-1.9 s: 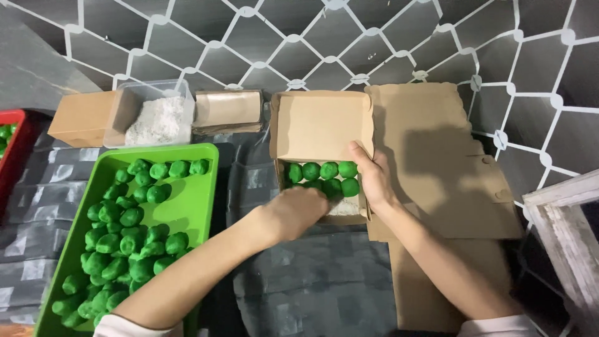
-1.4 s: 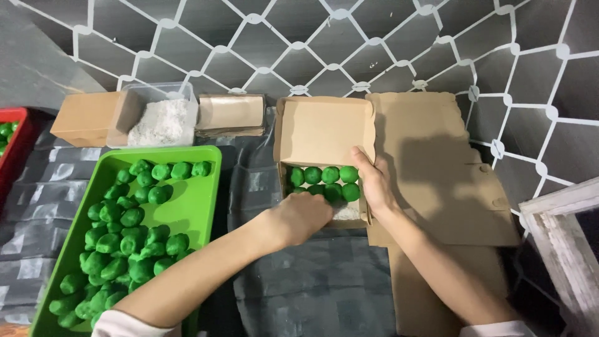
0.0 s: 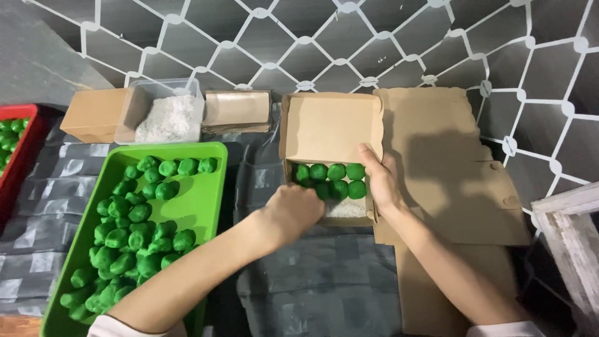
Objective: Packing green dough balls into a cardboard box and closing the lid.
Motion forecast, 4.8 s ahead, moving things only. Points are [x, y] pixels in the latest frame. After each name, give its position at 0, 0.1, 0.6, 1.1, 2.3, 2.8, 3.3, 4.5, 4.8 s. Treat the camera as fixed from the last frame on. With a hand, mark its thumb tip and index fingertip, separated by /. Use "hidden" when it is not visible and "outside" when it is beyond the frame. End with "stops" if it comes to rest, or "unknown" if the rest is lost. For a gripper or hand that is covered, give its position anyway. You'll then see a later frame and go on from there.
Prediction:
left hand: [300, 207]/[304, 215] [300, 214]/[303, 223] [321, 214]/[325, 225] [303, 195]/[309, 204] [321, 222]/[323, 232] [319, 208]/[327, 215] [300, 211]/[309, 214] [237, 211]/[251, 197] [165, 110]/[161, 103]
right hand: [357, 142]/[362, 155] [354, 141]/[357, 153] [348, 135]/[353, 151] [352, 134]/[359, 149] [355, 148]/[361, 162] [352, 136]/[359, 151] [348, 130]/[355, 144] [360, 149]/[363, 154] [352, 135]/[354, 147]

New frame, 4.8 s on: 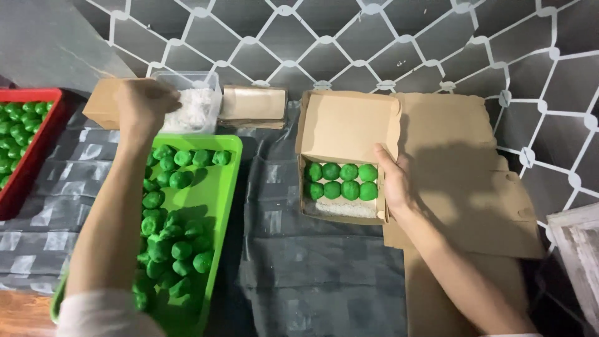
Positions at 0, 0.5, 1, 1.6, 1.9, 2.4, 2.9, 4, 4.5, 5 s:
brown cardboard box with hinged lid: [345, 166] [345, 166] [342, 165] [343, 164] [344, 163] [343, 164] [344, 168] [344, 182] stops
left hand: [182, 101]/[179, 94] [175, 93]/[181, 88] [170, 95]/[180, 85] [161, 99]/[177, 80] [176, 95]/[194, 77] [308, 148]/[300, 138] [299, 153]/[300, 147] [307, 215]/[313, 157] [302, 211]/[310, 171] [308, 209]/[314, 179]
right hand: [369, 135]/[369, 147] [368, 135]/[370, 152] [377, 141]/[379, 144] [384, 142]/[381, 131] [383, 144]/[380, 127] [383, 143]/[382, 128] [384, 155]/[385, 144] [380, 217]/[382, 159] [382, 211]/[383, 164] [381, 211]/[378, 173]

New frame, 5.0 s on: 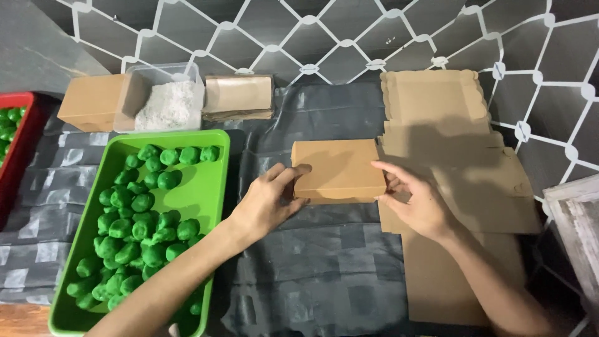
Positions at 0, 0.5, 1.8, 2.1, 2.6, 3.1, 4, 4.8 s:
brown cardboard box with hinged lid: [338, 171] [339, 171] [334, 171] [333, 171] [330, 170] [329, 128] [42, 79] [71, 85]
left hand: [304, 201]/[308, 171] [303, 201]/[309, 174] [305, 189]/[289, 184] [310, 186]/[294, 166] [311, 180]/[298, 158] [314, 154]/[292, 164] [38, 80]/[50, 88] [53, 83]/[62, 102]
right hand: [379, 198]/[374, 159] [383, 192]/[378, 168] [374, 188]/[369, 180] [373, 186]/[372, 169] [365, 170]/[370, 144] [364, 140]/[384, 104] [372, 164]/[362, 150] [364, 168]/[353, 161]

